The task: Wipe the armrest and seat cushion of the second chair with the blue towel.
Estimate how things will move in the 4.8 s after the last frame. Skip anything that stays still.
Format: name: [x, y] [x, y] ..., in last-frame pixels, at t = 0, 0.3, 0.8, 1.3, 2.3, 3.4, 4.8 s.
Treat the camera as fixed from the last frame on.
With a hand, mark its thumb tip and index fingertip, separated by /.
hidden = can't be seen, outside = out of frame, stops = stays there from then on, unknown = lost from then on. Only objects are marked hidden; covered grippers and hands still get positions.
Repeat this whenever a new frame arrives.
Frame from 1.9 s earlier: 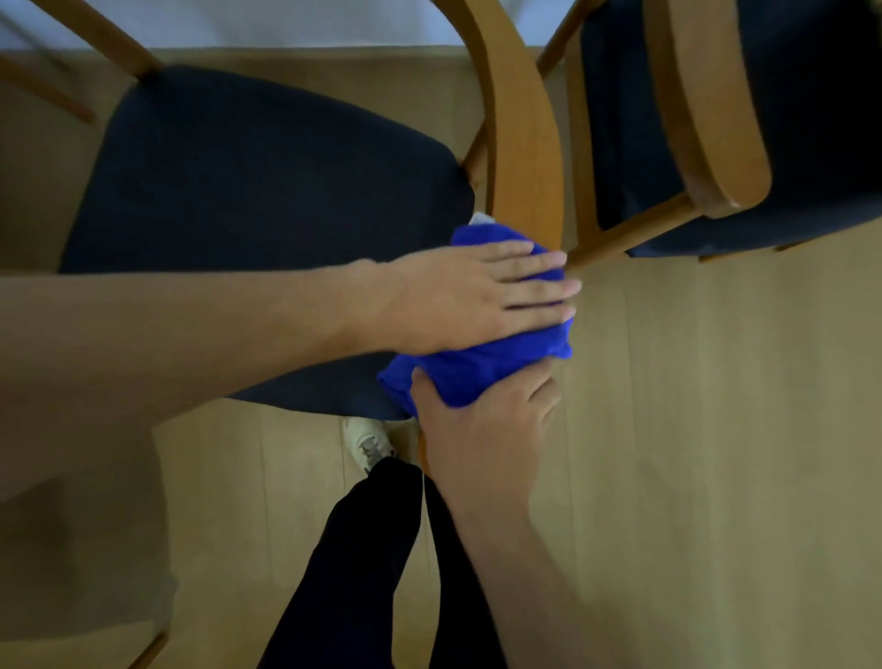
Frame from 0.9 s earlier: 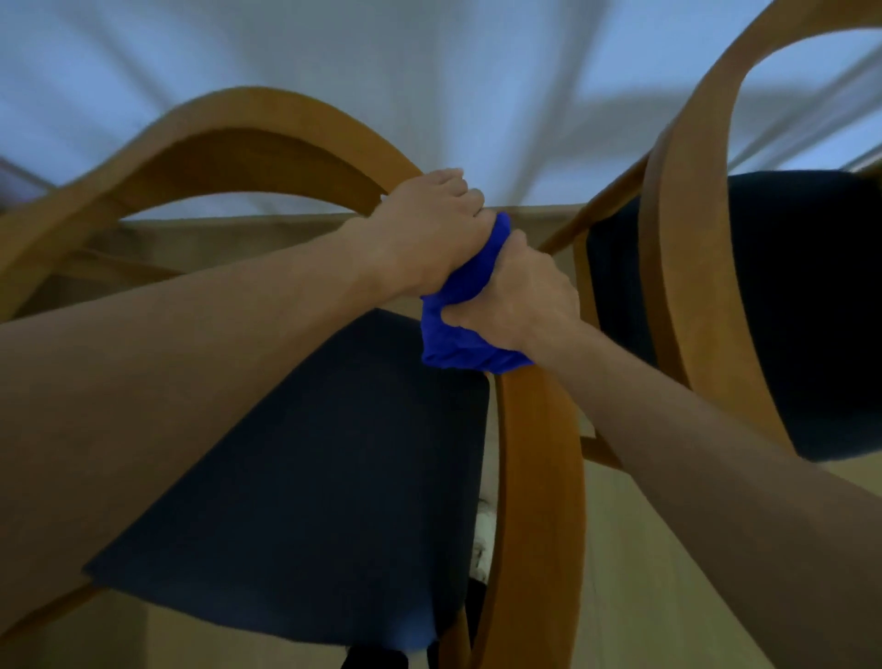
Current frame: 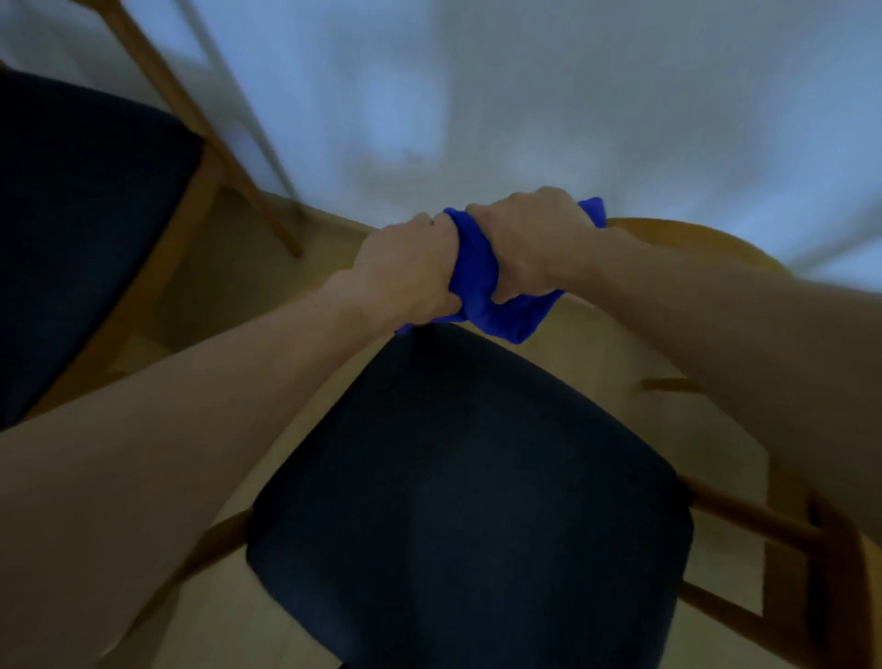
blue towel: [480, 272] [316, 336] outside outside [315, 519] [353, 641] [430, 572]
left hand: [456, 292]/[439, 244] [311, 385]/[255, 311] outside outside [281, 545]/[271, 528] [398, 549]/[424, 523] [383, 541]/[390, 490]
right hand: [485, 287]/[486, 237] [340, 375]/[307, 280] outside outside [358, 538]/[332, 445] [427, 566]/[406, 480] [479, 539]/[488, 482]

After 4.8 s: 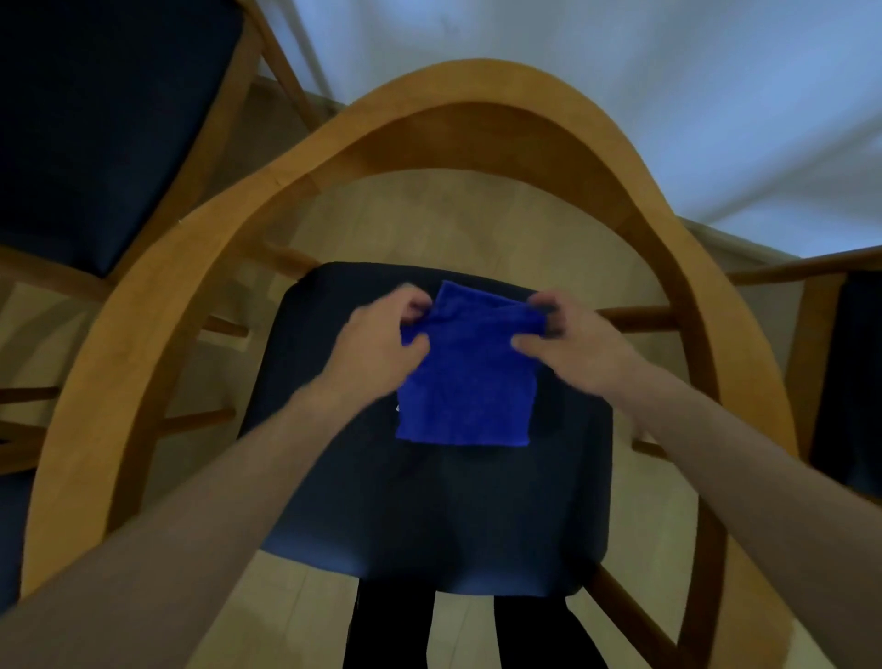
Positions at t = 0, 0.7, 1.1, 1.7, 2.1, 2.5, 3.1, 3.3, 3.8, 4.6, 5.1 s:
blue towel: [469, 368] [462, 336] [473, 322] [446, 300] [440, 280] [437, 366] [412, 383] [402, 281] [393, 391] [339, 369] [348, 402]
left hand: [428, 341]/[434, 301] [430, 375]/[425, 368] [459, 340]/[448, 275] [420, 328]/[428, 296] [409, 297]/[427, 256] [402, 380]/[417, 360] [379, 393]/[402, 353] [359, 303]/[382, 272] [355, 447]/[377, 385] [329, 404]/[310, 351] [332, 424]/[315, 376]
right hand: [511, 338]/[520, 301] [496, 370]/[493, 362] [486, 333]/[499, 278] [467, 329]/[463, 298] [464, 316]/[452, 258] [462, 379]/[438, 329] [439, 427]/[413, 375] [433, 296]/[410, 256] [429, 434]/[399, 387] [373, 362]/[326, 329] [384, 405]/[341, 375]

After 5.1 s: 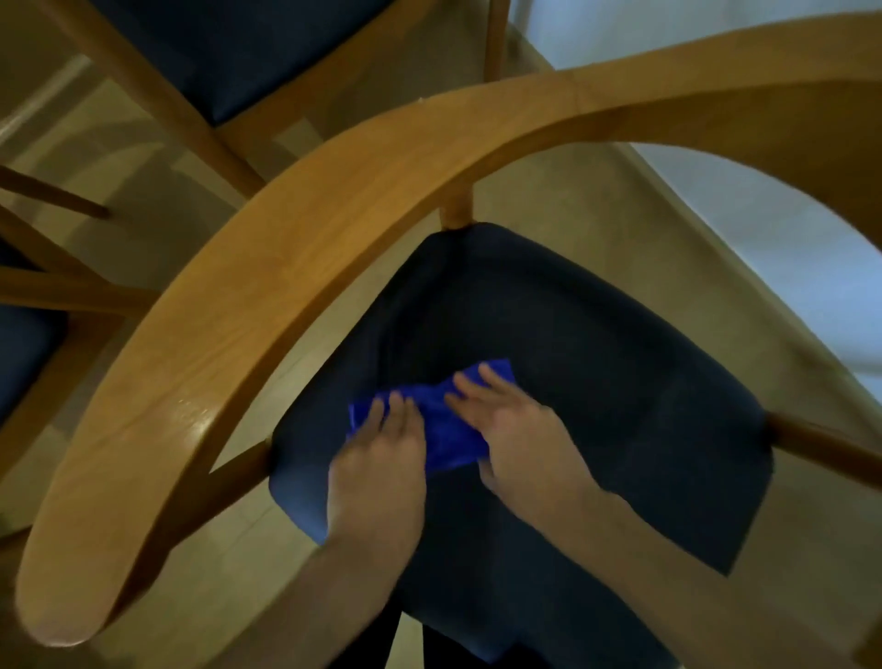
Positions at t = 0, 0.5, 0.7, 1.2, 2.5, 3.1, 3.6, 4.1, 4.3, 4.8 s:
blue towel: [440, 421] [459, 286] [471, 461] [563, 289] [654, 465] [658, 557] [742, 430] [825, 470] [769, 472] [799, 471]
left hand: [412, 438]/[417, 371] [410, 305]/[421, 259] [424, 539]/[436, 465] [514, 298]/[560, 249] [602, 460]/[649, 433] [593, 581]/[645, 549] [693, 420]/[755, 395] [799, 453]/[850, 439] [730, 461]/[770, 444] [762, 451]/[821, 428]
right hand: [477, 442]/[443, 382] [496, 311]/[478, 248] [519, 508]/[481, 433] [591, 330]/[590, 253] [651, 497]/[688, 422] [653, 601]/[689, 519] [737, 487]/[769, 420] [814, 514]/[850, 463] [740, 525]/[789, 473] [799, 513]/[810, 469]

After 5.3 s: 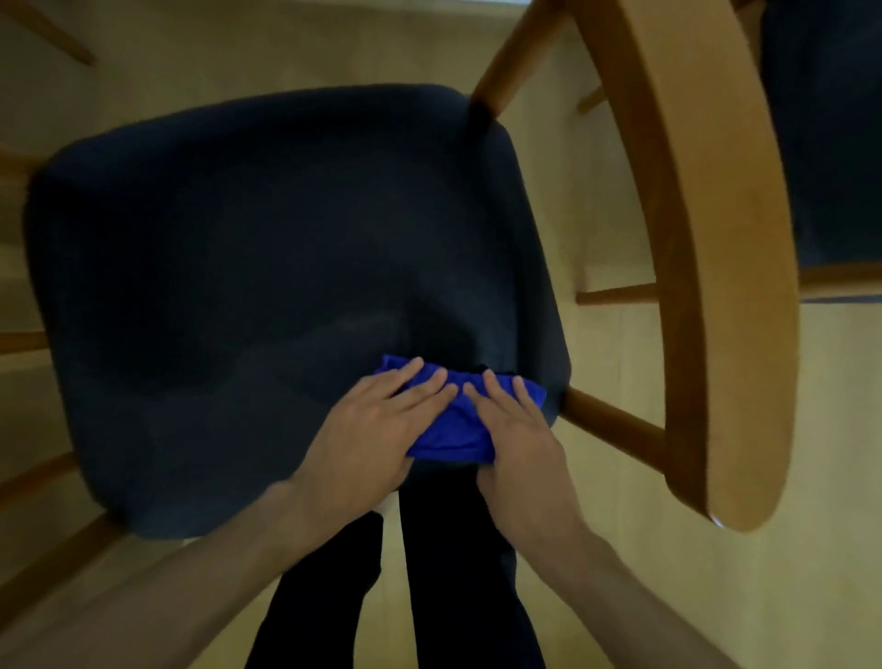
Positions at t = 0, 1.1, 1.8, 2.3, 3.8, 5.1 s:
blue towel: [456, 414] [517, 363] [423, 395] [383, 296] [135, 393] outside
left hand: [400, 455]/[443, 397] [478, 363]/[511, 340] [362, 420]/[402, 379] [332, 321]/[370, 268] [118, 456]/[66, 389] [12, 464]/outside
right hand: [478, 448]/[464, 374] [522, 413]/[558, 348] [441, 451]/[438, 375] [424, 327]/[411, 257] [197, 391]/[121, 353] [39, 360]/outside

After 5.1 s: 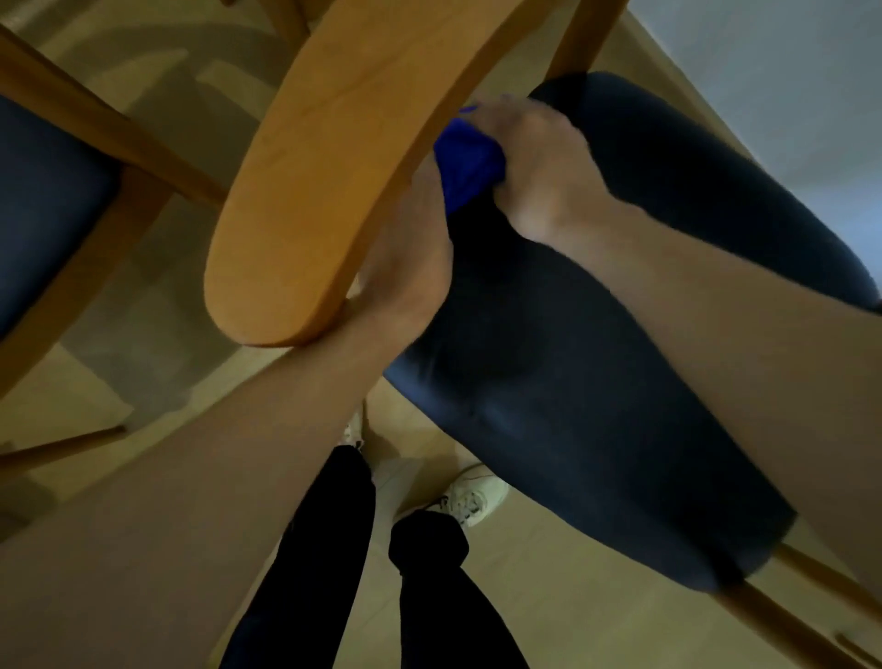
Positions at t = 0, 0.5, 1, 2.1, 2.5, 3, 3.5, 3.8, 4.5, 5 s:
blue towel: [464, 159] [456, 402] [499, 419] [525, 452] [691, 553] [812, 583] [750, 626] [786, 582] [692, 440] [647, 164]
left hand: [423, 219]/[418, 154] [445, 484]/[427, 404] [501, 518]/[482, 452] [508, 520]/[487, 446] [691, 626]/[675, 560] [743, 582]/[800, 550] [720, 628]/[767, 619] [780, 586]/[824, 571] [603, 401]/[672, 302] [676, 91]/outside
right hand: [503, 175]/[464, 133] [504, 425]/[448, 391] [544, 419]/[496, 409] [551, 452]/[520, 421] [721, 565]/[681, 545] [858, 635]/[842, 569] outside/[767, 620] [749, 632]/[793, 590] [671, 470]/[699, 419] [631, 246]/[697, 129]

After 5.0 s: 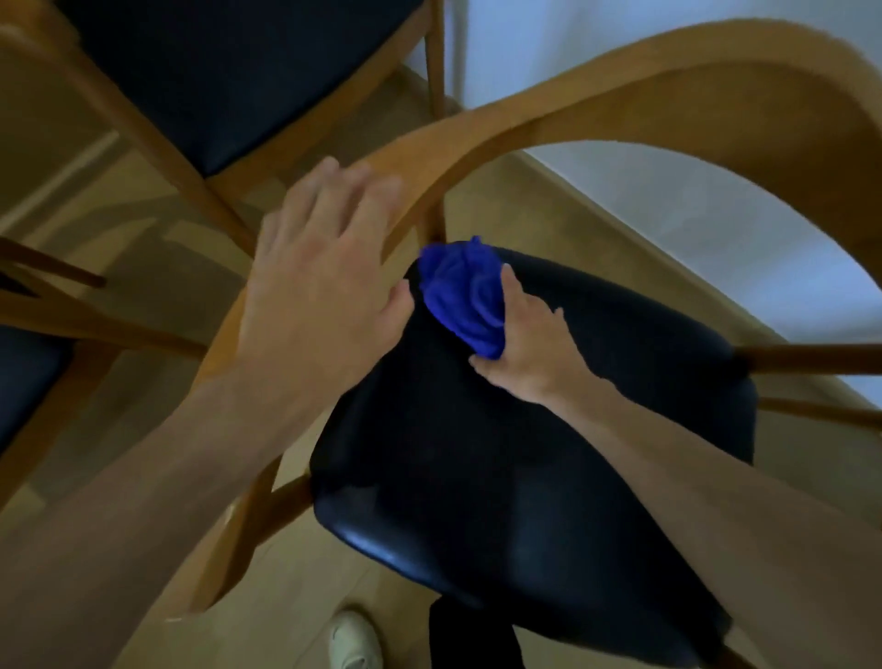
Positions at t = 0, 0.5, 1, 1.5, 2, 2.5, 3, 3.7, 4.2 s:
blue towel: [469, 292] [438, 387] [423, 380] [456, 271] [410, 409] [367, 479] [483, 274] [378, 490] [390, 422]
left hand: [407, 282]/[393, 175] [379, 277]/[336, 163] [381, 276]/[335, 163] [377, 269]/[330, 161] [379, 275]/[336, 162] [379, 276]/[334, 163] [379, 275]/[338, 164] [287, 432]/[263, 338] [283, 430]/[283, 351]
right hand: [471, 353]/[500, 263] [460, 421]/[404, 392] [426, 412]/[385, 361] [418, 287]/[431, 244] [424, 434]/[378, 386] [359, 527]/[327, 472] [459, 292]/[457, 244] [354, 539]/[338, 474] [374, 450]/[352, 395]

